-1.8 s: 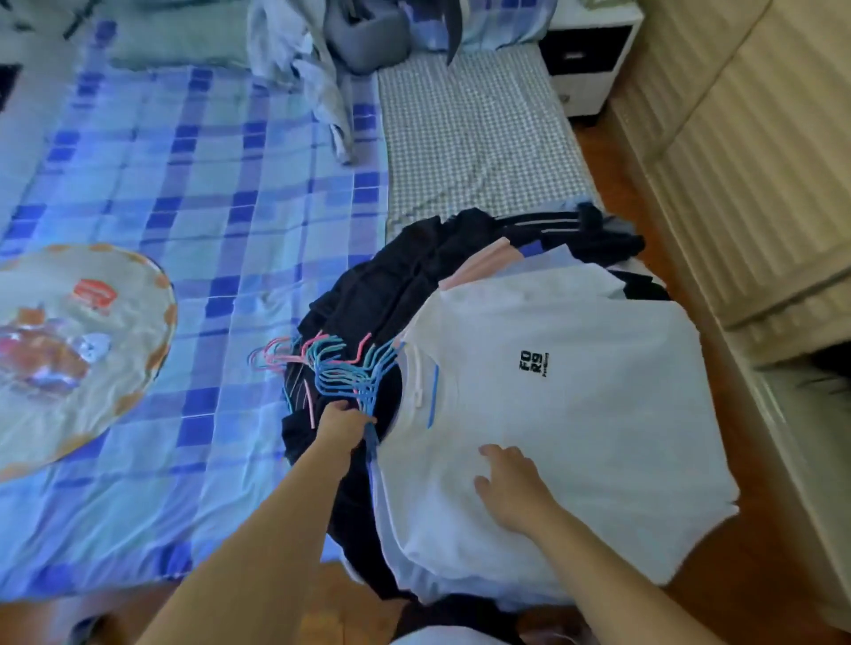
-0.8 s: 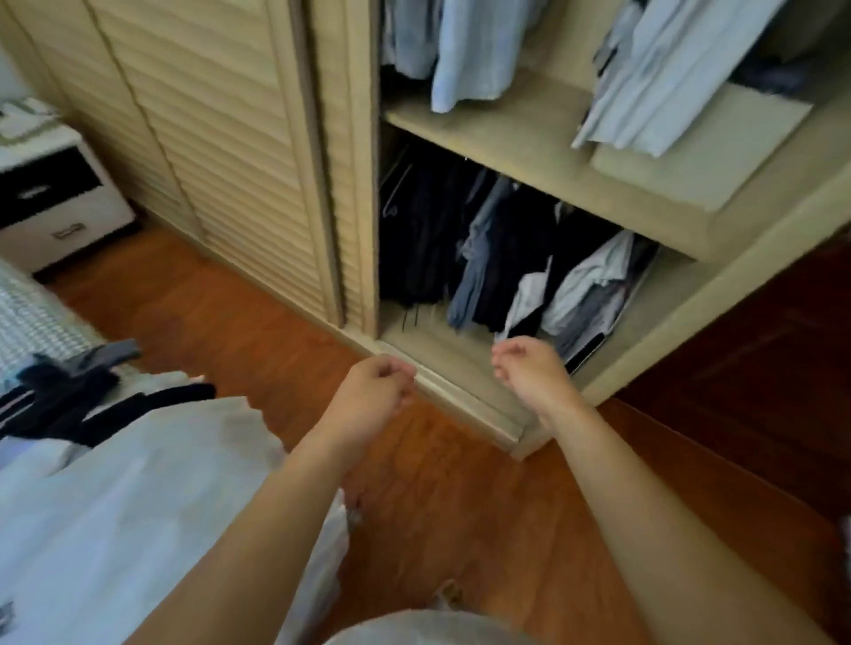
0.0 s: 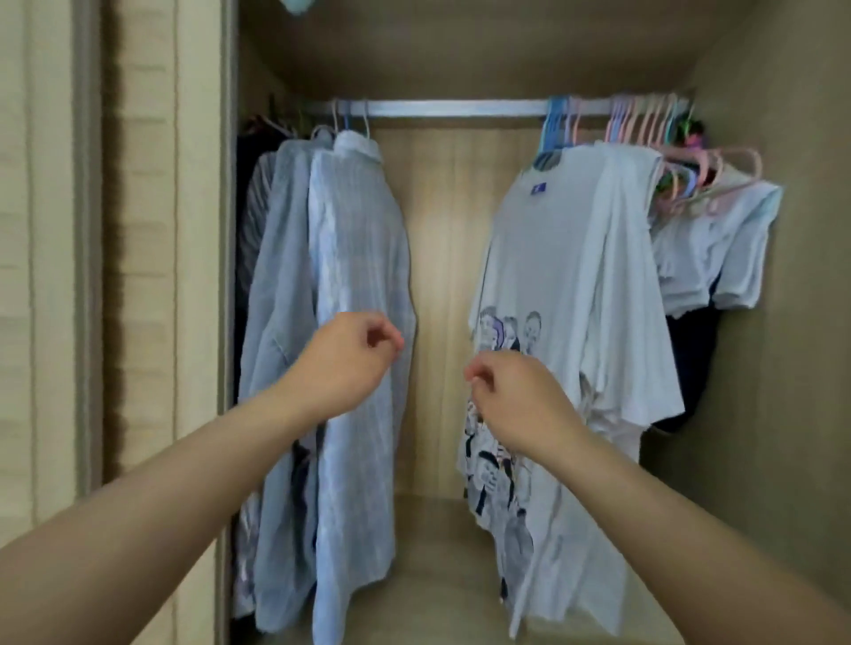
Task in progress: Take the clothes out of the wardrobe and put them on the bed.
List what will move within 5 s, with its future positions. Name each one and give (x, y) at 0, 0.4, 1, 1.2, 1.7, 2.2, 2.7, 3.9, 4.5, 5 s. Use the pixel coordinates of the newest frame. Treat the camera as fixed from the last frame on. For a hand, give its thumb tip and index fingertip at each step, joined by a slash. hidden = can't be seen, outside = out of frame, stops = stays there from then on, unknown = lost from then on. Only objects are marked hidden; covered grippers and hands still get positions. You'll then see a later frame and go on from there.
white T-shirt with cartoon faces print: (552, 346) (525, 325) (505, 318) (486, 308) (457, 294) (361, 365) (254, 362) (276, 329) (284, 335) (254, 448)
light blue plaid shirt: (362, 399) (362, 399) (362, 399) (362, 399) (362, 399) (362, 399) (362, 399) (422, 247) (421, 239) (481, 414)
left hand: (383, 333)/(398, 342) (341, 241)/(347, 234) (279, 190)/(276, 177) (262, 194)/(262, 175) (261, 197)/(267, 177) (358, 253)/(343, 272) (230, 223)/(228, 193) (232, 223)/(231, 193) (231, 221)/(228, 191) (229, 262)/(233, 221)
right hand: (476, 365)/(463, 368) (570, 190)/(586, 163) (525, 154)/(530, 149) (467, 157)/(465, 161) (453, 128)/(455, 119) (285, 331)/(302, 326) (388, 224)/(379, 233) (411, 163)/(412, 172) (412, 148)/(419, 138) (463, 299)/(449, 298)

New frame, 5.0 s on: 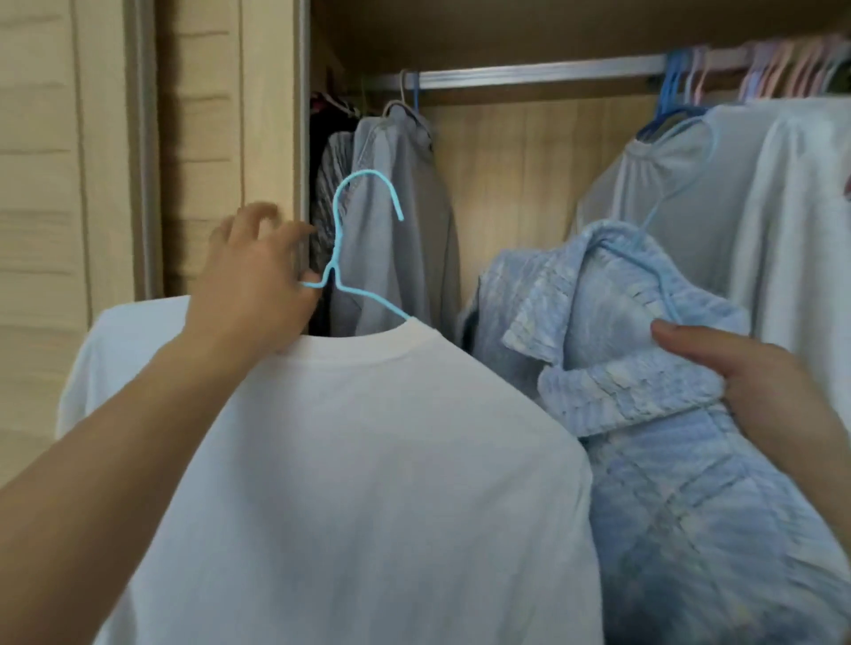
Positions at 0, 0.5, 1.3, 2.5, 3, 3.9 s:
white T-shirt with cartoon faces print: (346, 512) outside hidden hidden hidden hidden
light blue plaid shirt: (665, 492) outside hidden hidden hidden hidden
left hand: (305, 277)/(308, 228) outside unknown
right hand: (646, 332)/(605, 326) outside unknown

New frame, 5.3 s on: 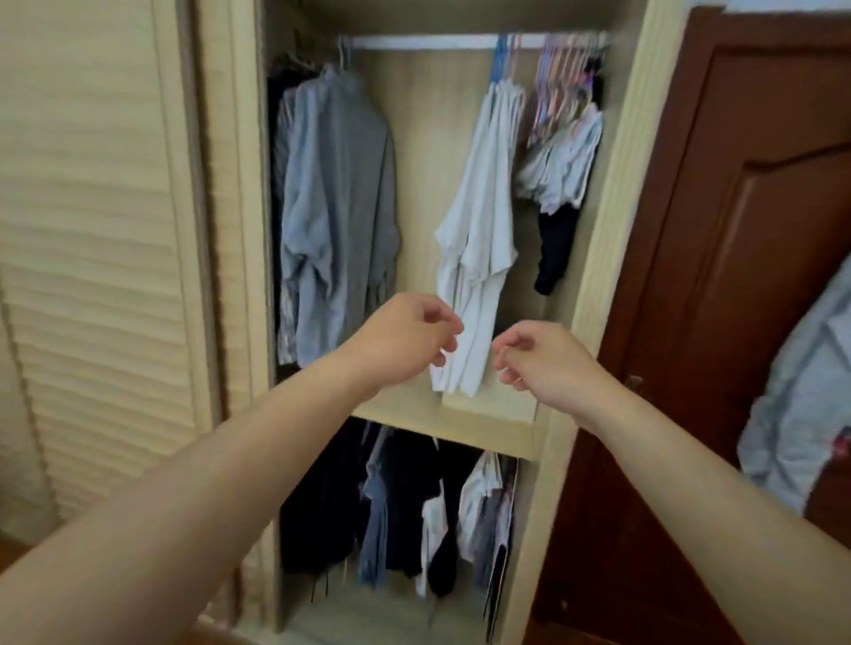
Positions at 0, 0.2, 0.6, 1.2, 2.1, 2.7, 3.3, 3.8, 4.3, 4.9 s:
white T-shirt with rectangular picture: (468, 239) (468, 239) (468, 239) (471, 204) (418, 200) (336, 237) (318, 236) (298, 241) (305, 238) (308, 234)
light denim jacket: (339, 219) (339, 219) (339, 219) (339, 219) (339, 219) (339, 219) (339, 219) (339, 219) (283, 122) (335, 143)
left hand: (446, 338)/(460, 344) (445, 212)/(458, 220) (354, 177)/(362, 186) (316, 139)/(314, 134) (286, 116)/(279, 96) (301, 101)/(305, 107) (277, 127)/(290, 121) (269, 123)/(264, 87) (266, 123)/(267, 99) (266, 123)/(267, 97)
right hand: (502, 361)/(488, 364) (484, 259)/(476, 266) (412, 186)/(407, 191) (461, 110)/(468, 97) (396, 94)/(396, 93) (299, 158)/(306, 150) (241, 166)/(248, 148) (353, 132)/(347, 137) (330, 83)/(335, 81) (370, 89)/(381, 95)

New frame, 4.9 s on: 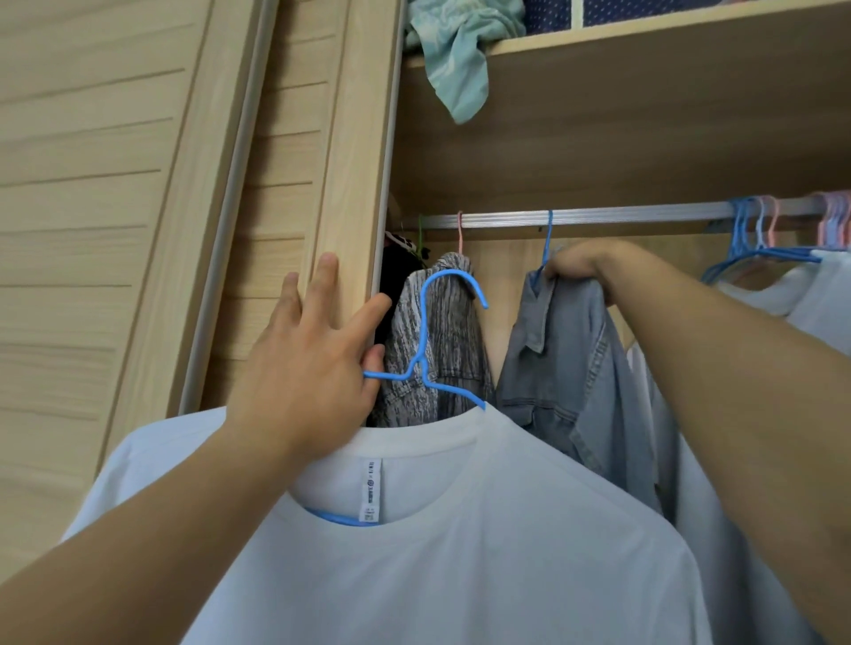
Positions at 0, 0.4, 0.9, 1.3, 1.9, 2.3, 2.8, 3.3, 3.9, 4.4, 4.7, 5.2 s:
white T-shirt with rectangular picture: (412, 579) (417, 537) outside hidden hidden hidden hidden hidden hidden hidden hidden hidden
light denim jacket: (572, 392) (585, 380) (609, 472) outside hidden hidden hidden hidden hidden hidden hidden hidden
left hand: (373, 347)/(376, 296) (372, 348)/(374, 299) (370, 374)/(371, 312) (410, 501)/(397, 427) unknown
right hand: (548, 282)/(555, 291) (558, 240)/(564, 241) (584, 394)/(588, 387) (793, 406)/(789, 389) unknown

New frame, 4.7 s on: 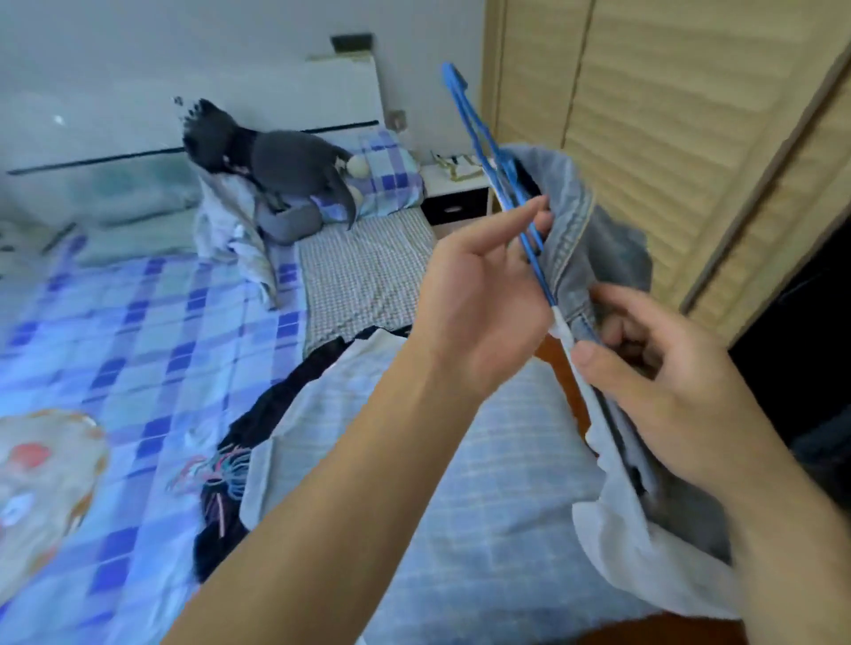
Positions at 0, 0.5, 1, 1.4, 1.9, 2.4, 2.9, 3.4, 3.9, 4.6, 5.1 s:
white T-shirt with rectangular picture: (625, 512) outside outside hidden hidden hidden hidden hidden hidden hidden hidden
light denim jacket: (652, 465) (451, 464) (428, 450) (428, 450) hidden hidden hidden hidden hidden hidden hidden
left hand: (567, 224)/(577, 214) (222, 537)/(219, 517) (377, 477)/(392, 469) (787, 463)/(808, 467) outside outside outside outside outside outside outside
right hand: (590, 345)/(583, 288) (308, 563)/(317, 529) (405, 481)/(403, 469) outside outside outside unknown

